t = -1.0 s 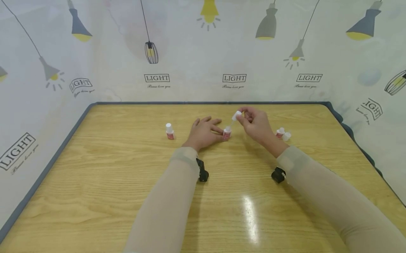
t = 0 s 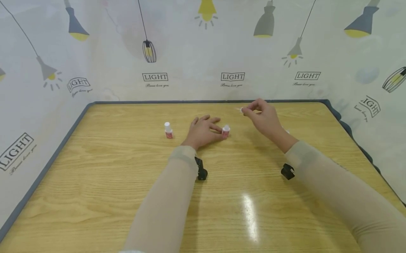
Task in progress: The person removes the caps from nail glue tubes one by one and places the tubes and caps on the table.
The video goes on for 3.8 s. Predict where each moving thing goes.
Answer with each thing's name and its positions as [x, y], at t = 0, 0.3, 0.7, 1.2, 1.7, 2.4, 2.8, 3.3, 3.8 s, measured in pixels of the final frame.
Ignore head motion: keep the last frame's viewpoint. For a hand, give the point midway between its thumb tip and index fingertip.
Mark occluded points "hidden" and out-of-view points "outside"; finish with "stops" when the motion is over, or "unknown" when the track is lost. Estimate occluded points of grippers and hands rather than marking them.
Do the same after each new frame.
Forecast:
white nail glue brush cap: [244, 110] [241, 116] [237, 127] [234, 131] stops
left hand: [225, 134] [225, 133] [224, 133] [225, 133] [225, 133] [224, 132] [224, 133] [225, 133] [223, 125]
right hand: [244, 110] [238, 117] [235, 126] [232, 132] [232, 134] [232, 132] [232, 133] [232, 133] [233, 120]

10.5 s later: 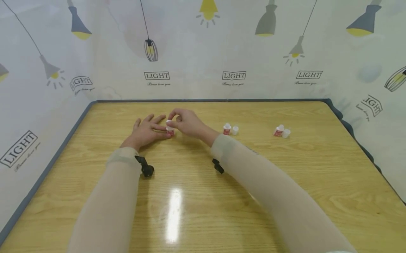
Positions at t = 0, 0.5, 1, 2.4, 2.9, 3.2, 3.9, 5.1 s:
white nail glue brush cap: [169, 123] [169, 123] [169, 122] [168, 123] [169, 123] [168, 124] [168, 123] [171, 114]
right hand: [170, 123] [169, 124] [169, 124] [169, 124] [169, 124] [169, 124] [169, 123] [172, 115]

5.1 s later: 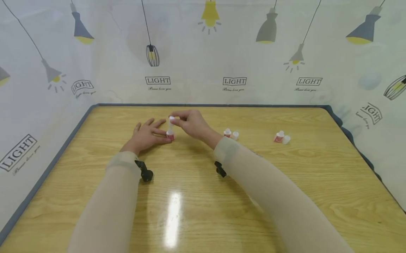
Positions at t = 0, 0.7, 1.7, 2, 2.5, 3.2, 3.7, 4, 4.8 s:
white nail glue brush cap: [172, 119] [173, 117] [176, 120] [178, 125] [177, 131] [177, 135] stops
right hand: [172, 119] [173, 117] [180, 124] [179, 128] [179, 134] [179, 140] stops

